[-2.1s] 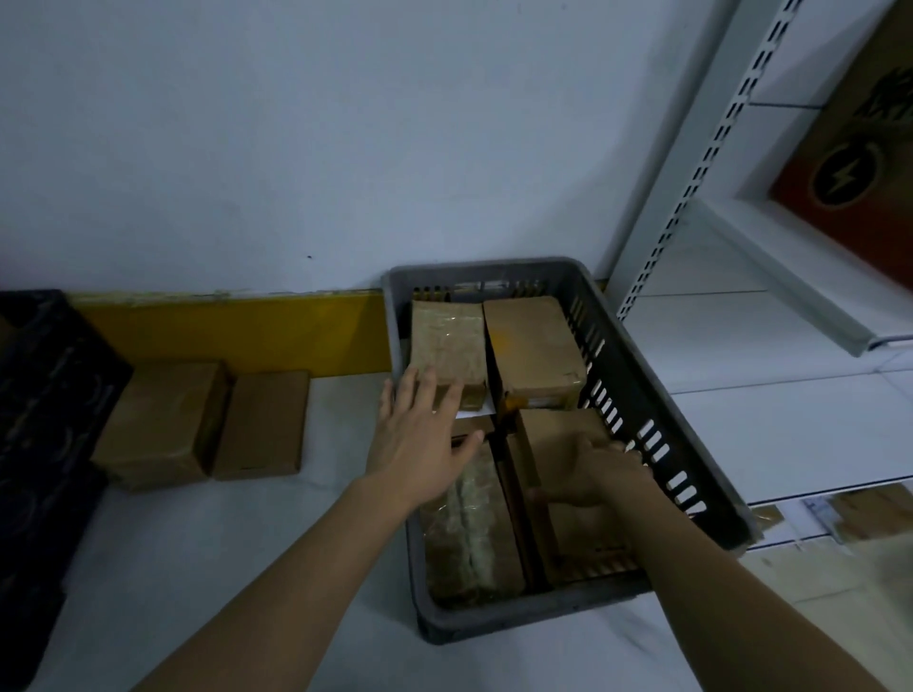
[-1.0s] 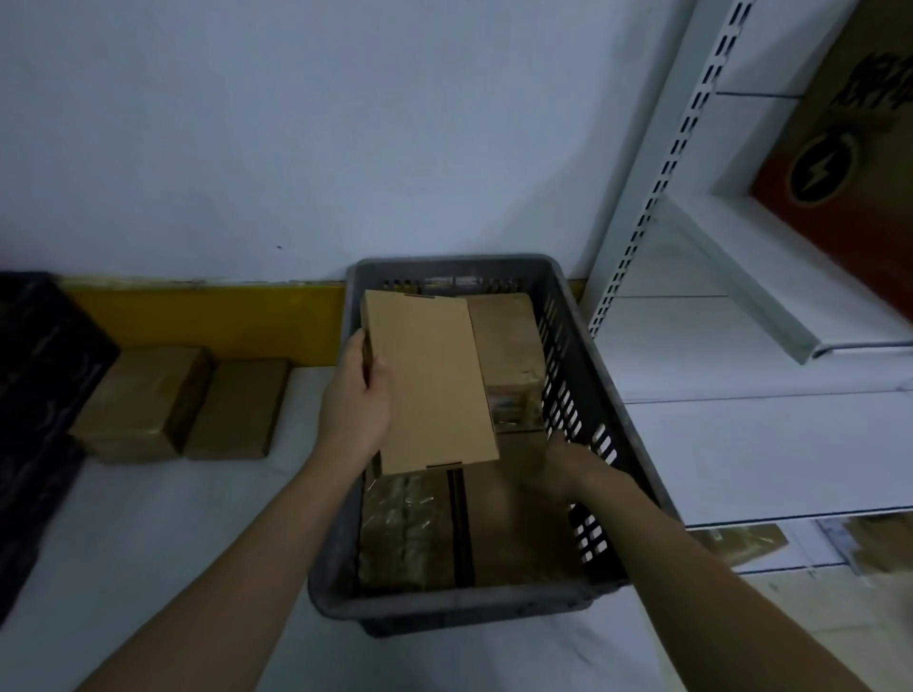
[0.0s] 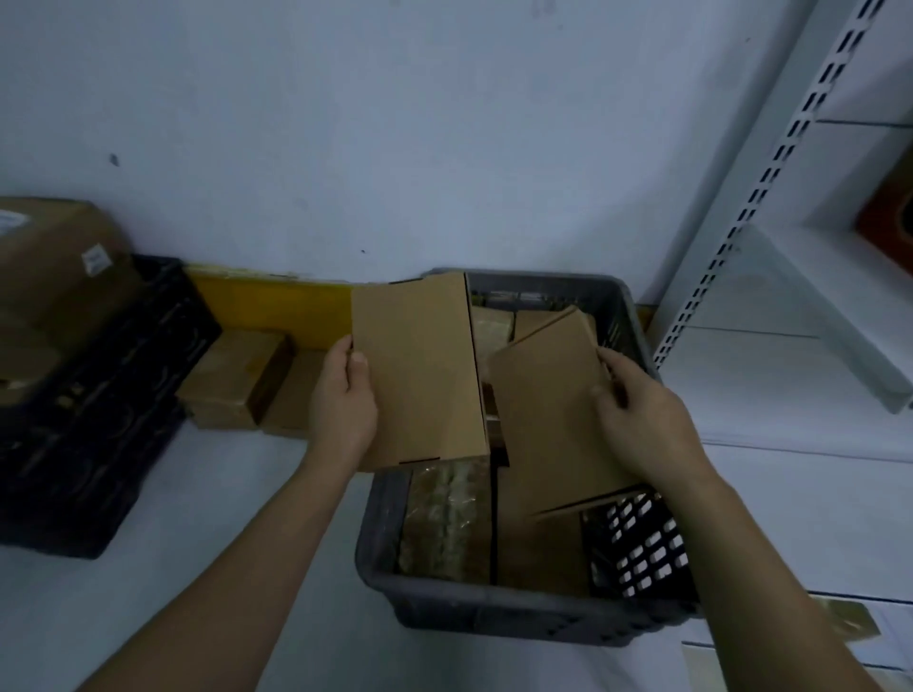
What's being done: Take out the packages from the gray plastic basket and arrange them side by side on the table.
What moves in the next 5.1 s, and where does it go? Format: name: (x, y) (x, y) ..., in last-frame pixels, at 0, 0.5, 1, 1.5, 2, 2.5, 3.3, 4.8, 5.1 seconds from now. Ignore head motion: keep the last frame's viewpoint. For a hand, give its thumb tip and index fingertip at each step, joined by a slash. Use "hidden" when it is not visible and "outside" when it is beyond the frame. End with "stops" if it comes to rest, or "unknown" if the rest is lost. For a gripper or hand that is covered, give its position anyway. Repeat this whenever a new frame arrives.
flat cardboard mailer box: (418, 372) (202, 405) (162, 475) (195, 487) (202, 488) (178, 485) stops
flat cardboard mailer box: (559, 414) (338, 374) (273, 473) (271, 488) (267, 486) (259, 486) stops
tape-wrapped cardboard parcel: (491, 337) (491, 337) (491, 337) (491, 337) (491, 337) (491, 337) (491, 337) (470, 344) (475, 344)
cardboard box with orange tape patch: (539, 322) (539, 322) (539, 322) (539, 322) (539, 322) (539, 322) (539, 322) (557, 353) (560, 352)
left hand: (354, 353)/(348, 335) (127, 392)/(134, 381) (119, 467)/(132, 440) (147, 491)/(168, 456) (211, 501)/(197, 464) (212, 483)/(205, 448) (323, 410)/(310, 359) (497, 390)/(462, 352) (509, 387)/(470, 355)
right hand: (597, 386)/(598, 344) (404, 360)/(407, 327) (317, 489)/(322, 449) (293, 517)/(311, 476) (245, 525)/(304, 476) (250, 508)/(307, 463) (294, 462)/(358, 409) (512, 397)/(568, 384) (512, 396)/(570, 380)

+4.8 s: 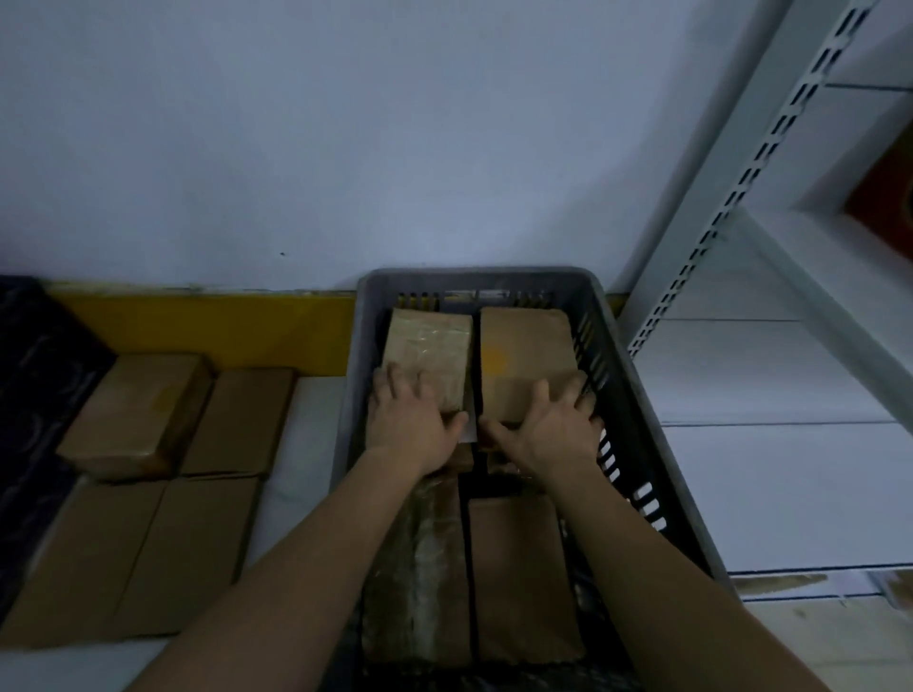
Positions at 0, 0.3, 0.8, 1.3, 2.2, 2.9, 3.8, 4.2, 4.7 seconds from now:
tape-wrapped cardboard parcel: (428, 361) (432, 359) (448, 348) (304, 302) (24, 445) (128, 417) (278, 519) (290, 517) (278, 529)
cardboard box with orange tape patch: (528, 361) (529, 360) (546, 344) (487, 286) (290, 394) (324, 393) (308, 405) stops
left hand: (464, 413)/(419, 368) (476, 405)/(428, 370) (499, 387)/(429, 341) (372, 373)/(270, 305) (90, 495)/(5, 456) (171, 459)/(121, 436) (319, 586)/(278, 533) (339, 579)/(288, 536) (328, 469)/(291, 420)
right hand: (482, 419)/(541, 394) (482, 417)/(543, 388) (502, 402)/(554, 378) (419, 384)/(500, 319) (225, 454)/(301, 411) (272, 442)/(327, 406) (289, 424)/(343, 376) (381, 446)/(428, 400) (454, 458)/(488, 412)

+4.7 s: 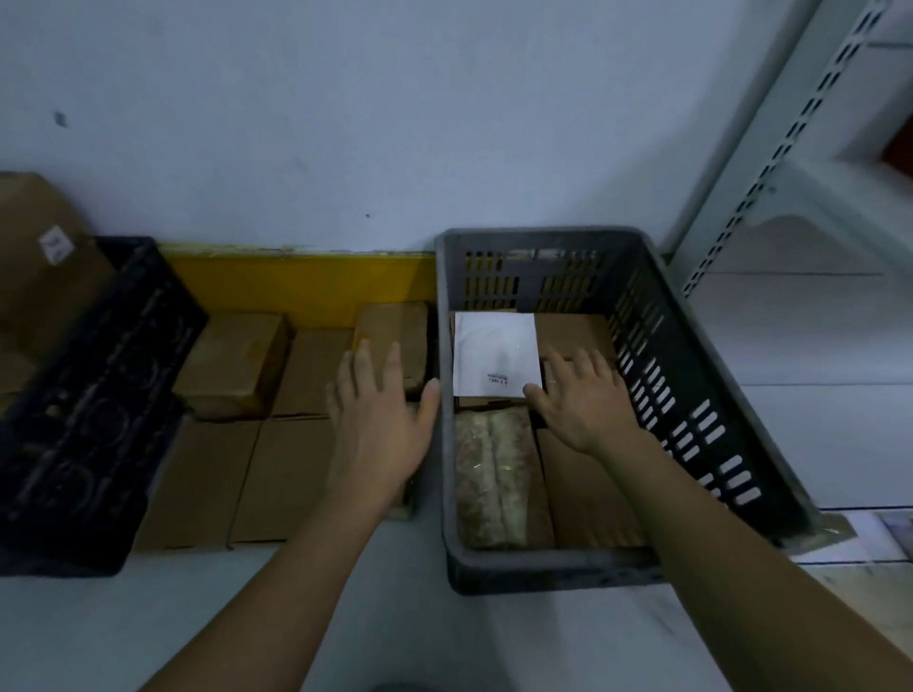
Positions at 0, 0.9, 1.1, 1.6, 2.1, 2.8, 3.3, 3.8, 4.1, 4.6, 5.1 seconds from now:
white padded envelope: (495, 354) (492, 356) (492, 353) (534, 251) (441, 270) (406, 296) (273, 331) (187, 473) (184, 490) (206, 480) (194, 479)
flat cardboard mailer box: hidden hidden hidden (518, 358) (491, 363) (503, 330) (420, 237) (270, 440) (261, 462) (284, 468) (278, 472)
left hand: (432, 382)/(392, 347) (501, 383)/(474, 330) (493, 383)/(463, 339) (521, 300)/(481, 288) (413, 315)/(412, 307) (374, 343)/(373, 332) (230, 390)/(222, 368) (124, 516)/(112, 472) (121, 531)/(128, 489) (193, 522)/(172, 489) (207, 504)/(193, 464)
right hand: (528, 386)/(552, 352) (507, 397)/(525, 366) (517, 379)/(522, 352) (590, 279)/(584, 263) (516, 381)/(531, 358) (526, 340)/(527, 305) (479, 272)/(494, 220) (326, 468)/(330, 407) (293, 484)/(306, 439) (279, 510)/(313, 472) (273, 504)/(310, 464)

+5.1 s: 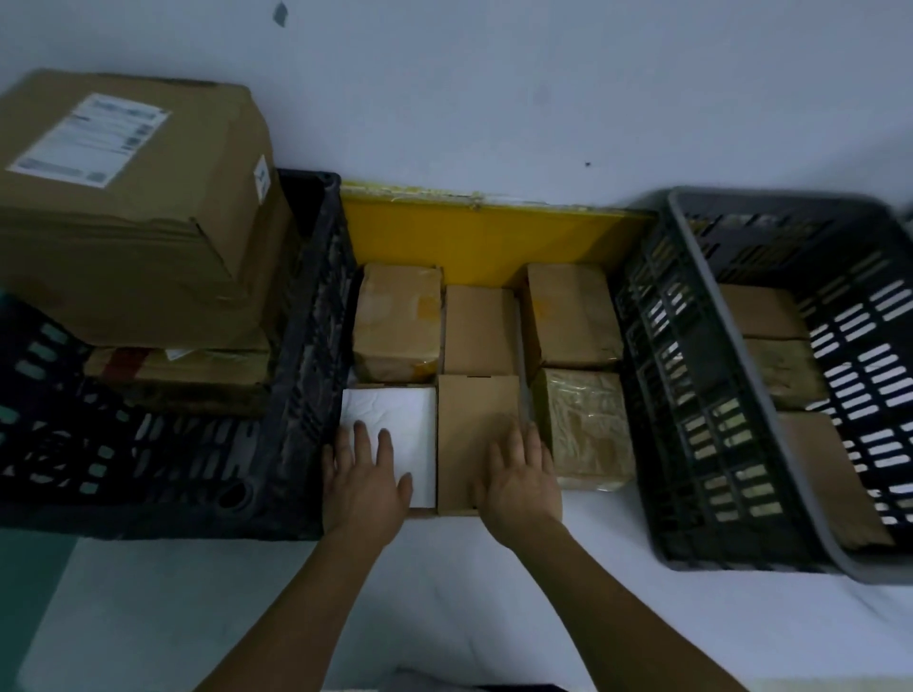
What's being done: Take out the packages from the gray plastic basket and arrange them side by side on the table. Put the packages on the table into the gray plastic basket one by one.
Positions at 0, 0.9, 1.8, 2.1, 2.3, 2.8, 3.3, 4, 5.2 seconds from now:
long tape-covered parcel: (795, 464) (795, 464) (795, 464) (771, 483) (761, 475) (761, 483) (784, 464) outside (682, 428)
plain rectangular cardboard box: (830, 478) (830, 478) (830, 478) (795, 481) (789, 488) (804, 489) (829, 484) outside (850, 402)
left hand: (409, 472)/(380, 428) (737, 411)/(693, 342) (771, 418)/(742, 356) (745, 427)/(694, 367) (764, 438)/(683, 393) (773, 449)/(685, 394) (787, 426)/(713, 371) outside/(849, 216) (739, 407)/(543, 252)
right hand: (475, 474)/(497, 433) (813, 458)/(842, 401) (818, 452)/(821, 388) (802, 468)/(766, 400) (802, 454)/(766, 419) (812, 453)/(786, 431) (834, 445)/(794, 429) outside (841, 398)/(865, 305)

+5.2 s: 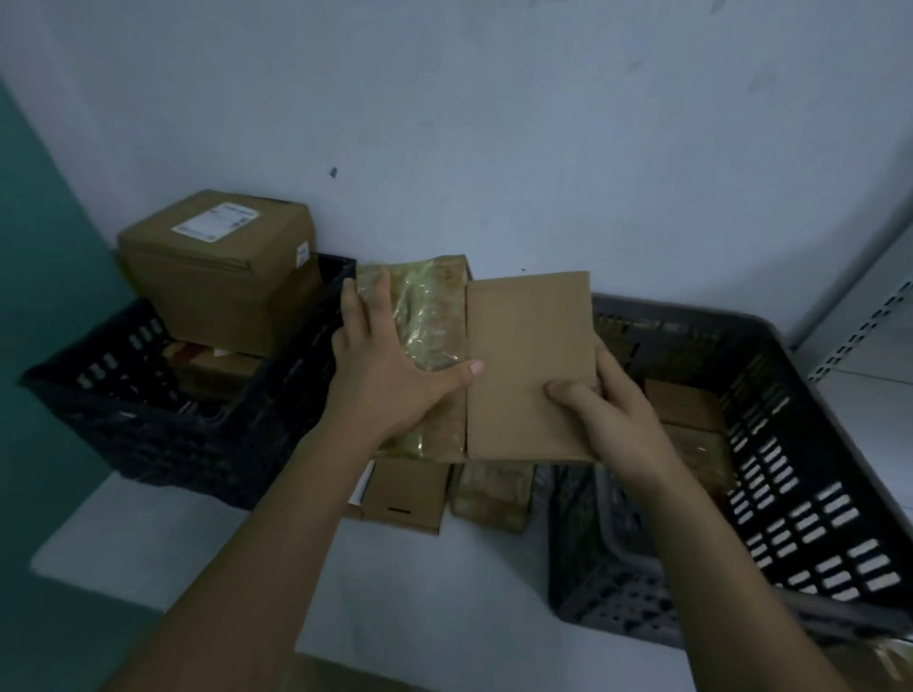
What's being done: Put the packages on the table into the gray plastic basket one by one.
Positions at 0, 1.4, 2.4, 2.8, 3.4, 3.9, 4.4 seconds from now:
long tape-covered parcel: (418, 357) (346, 429) (334, 419) stops
plain rectangular cardboard box: (529, 367) (410, 436) stops
small taped parcel with handwriting: (702, 457) (702, 457) (702, 457) (678, 452) (664, 465) (686, 404) (645, 368)
left hand: (480, 370)/(379, 272) (373, 413)/(348, 385) (621, 390)/(590, 336) (682, 423)/(646, 370) (665, 437)/(636, 392) (711, 399)/(640, 400) (649, 348)/(594, 338)
right hand: (556, 381)/(570, 326) (404, 444)/(435, 418) (663, 433)/(701, 410) (671, 483)/(698, 423) (673, 489)/(676, 442) (690, 448)/(720, 400) (700, 402)/(717, 369)

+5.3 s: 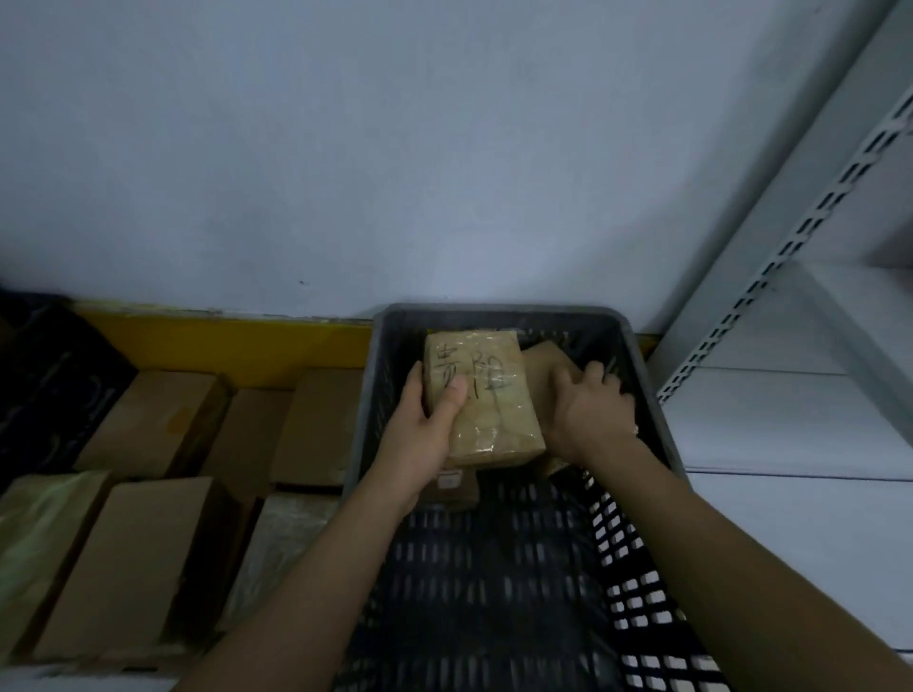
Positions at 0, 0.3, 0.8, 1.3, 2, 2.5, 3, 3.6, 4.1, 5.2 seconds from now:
tape-wrapped cardboard parcel: (278, 549) (278, 549) (278, 549) (278, 549) (278, 549) (278, 549) (278, 549) (307, 552) (186, 520) (165, 535)
small taped parcel with handwriting: (482, 397) (390, 355) (105, 389) (67, 397) (153, 394) (141, 387) stops
small plain cardboard box: (553, 392) (526, 347) (243, 352) (202, 376) (250, 403) (236, 404) stops
left hand: (460, 376)/(438, 355) (352, 343)/(330, 332) (28, 384)/(53, 374) (10, 376)/(28, 373) (125, 375)/(125, 359) (168, 387)/(154, 356) (185, 467)/(190, 409) (189, 597)/(205, 521) (95, 501)/(193, 490) (44, 526)/(98, 447)
right hand: (538, 415)/(564, 382) (511, 364)/(557, 313) (185, 382)/(271, 324) (134, 400)/(209, 366) (205, 413)/(257, 393) (206, 409)/(251, 377) (258, 486)/(317, 443) (227, 594)/(321, 542) (173, 627)/(254, 525) (159, 650)/(240, 548)

